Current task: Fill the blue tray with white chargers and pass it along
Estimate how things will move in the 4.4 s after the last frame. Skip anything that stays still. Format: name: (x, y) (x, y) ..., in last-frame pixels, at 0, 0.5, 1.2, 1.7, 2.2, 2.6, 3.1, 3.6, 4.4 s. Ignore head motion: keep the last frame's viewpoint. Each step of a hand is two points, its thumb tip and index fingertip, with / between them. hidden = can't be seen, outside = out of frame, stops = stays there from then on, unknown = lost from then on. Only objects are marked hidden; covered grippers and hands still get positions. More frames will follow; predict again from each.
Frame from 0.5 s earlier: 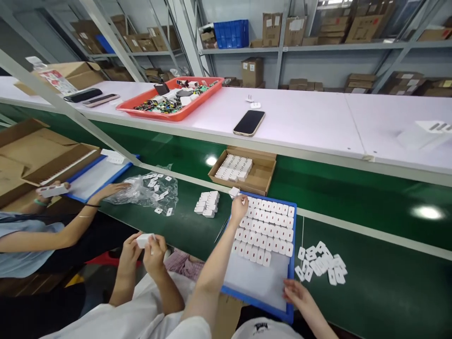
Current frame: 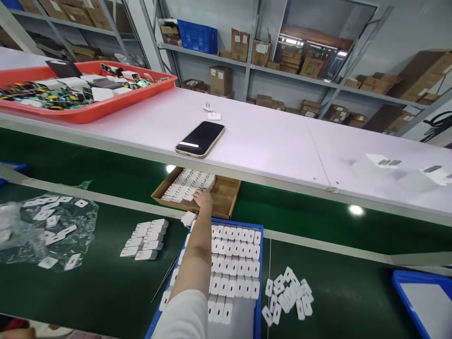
white charger: hidden (217, 207) outside outside outside outside outside outside hidden
left hand: (214, 190)/(207, 187) (219, 202)/(216, 201) outside outside outside outside outside outside unknown

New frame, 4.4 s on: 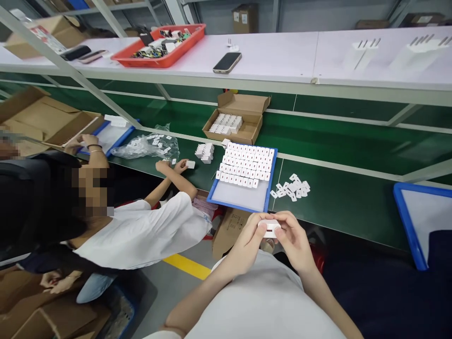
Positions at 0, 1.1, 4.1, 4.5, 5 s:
white charger: (269, 228) (237, 186) (259, 184) stops
white charger: hidden hidden hidden (275, 160) (260, 179)
white slotted charger cap: (269, 232) (234, 194) (259, 184) stops
left hand: (265, 221)/(274, 220) (232, 195)/(239, 178) unknown
right hand: (275, 227)/(271, 219) (238, 199)/(239, 184) (283, 188)/(285, 186) (277, 166)/(278, 153) (265, 185)/(263, 171)

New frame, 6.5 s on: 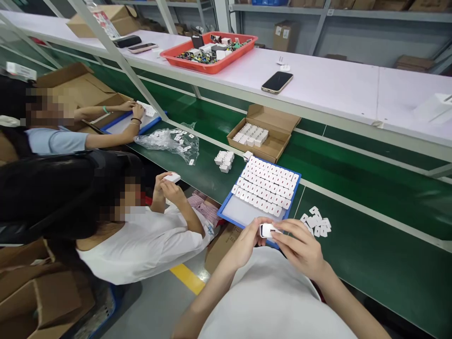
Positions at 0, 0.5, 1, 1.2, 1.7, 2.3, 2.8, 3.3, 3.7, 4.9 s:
white charger: (266, 231) (274, 234) (270, 229) (263, 230) (262, 225) (264, 223) (267, 232) (257, 239) (225, 191) (228, 187)
white slotted charger cap: (269, 230) (275, 236) (271, 232) (264, 233) (262, 227) (265, 228) (267, 234) (258, 241) (225, 191) (227, 186)
left hand: (258, 217)/(275, 226) (272, 228)/(278, 226) (265, 230)/(269, 222) (262, 229)/(267, 222) (257, 220)/(265, 221) (261, 224)/(270, 215) (264, 226)/(274, 226) (257, 236)/(260, 234) (228, 190)/(224, 189) (209, 168)/(208, 168)
right hand: (280, 239)/(270, 236) (282, 244)/(276, 234) (272, 229)/(267, 221) (269, 228)/(265, 221) (266, 224)/(263, 220) (272, 227)/(268, 215) (274, 233)/(271, 224) (261, 239)/(259, 236) (287, 209)/(290, 209) (295, 208)/(294, 210)

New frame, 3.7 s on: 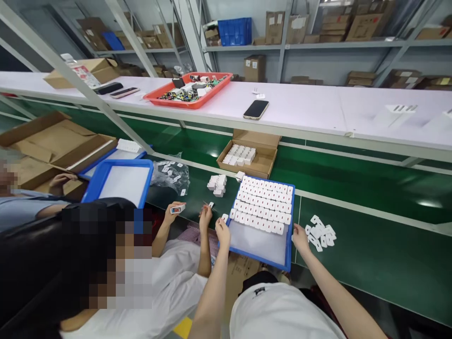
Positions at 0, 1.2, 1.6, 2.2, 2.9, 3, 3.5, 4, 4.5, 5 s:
blue tray with rows of chargers: (261, 221) (264, 224) (269, 225) (298, 239) (387, 277) (375, 276) (408, 283) outside outside outside
white charger: (270, 226) (272, 225) (281, 226) (318, 251) (420, 301) (400, 301) outside outside outside outside
white charger: (281, 229) (284, 225) (293, 225) (338, 259) outside (430, 323) outside outside outside outside
white charger: (224, 218) (226, 213) (229, 217) (262, 209) (347, 226) (348, 227) (369, 246) (375, 249) (339, 246) (305, 254)
white slotted charger cap: (281, 229) (284, 226) (293, 226) (338, 259) outside (430, 323) outside outside outside outside
white slotted charger cap: (224, 218) (225, 212) (227, 216) (261, 207) (346, 223) (347, 225) (369, 245) (377, 249) (340, 252) (305, 263)
left hand: (226, 216)/(223, 215) (204, 197)/(203, 196) (187, 186)/(187, 187) (258, 205)/(261, 210) (344, 219)/(341, 224) unknown
right hand: (290, 225)/(292, 223) (297, 221)/(297, 223) (306, 226)/(303, 228) (347, 253)/(343, 253) outside/(445, 314) outside/(447, 314) outside outside (349, 253)/(337, 233) (312, 261)/(311, 242)

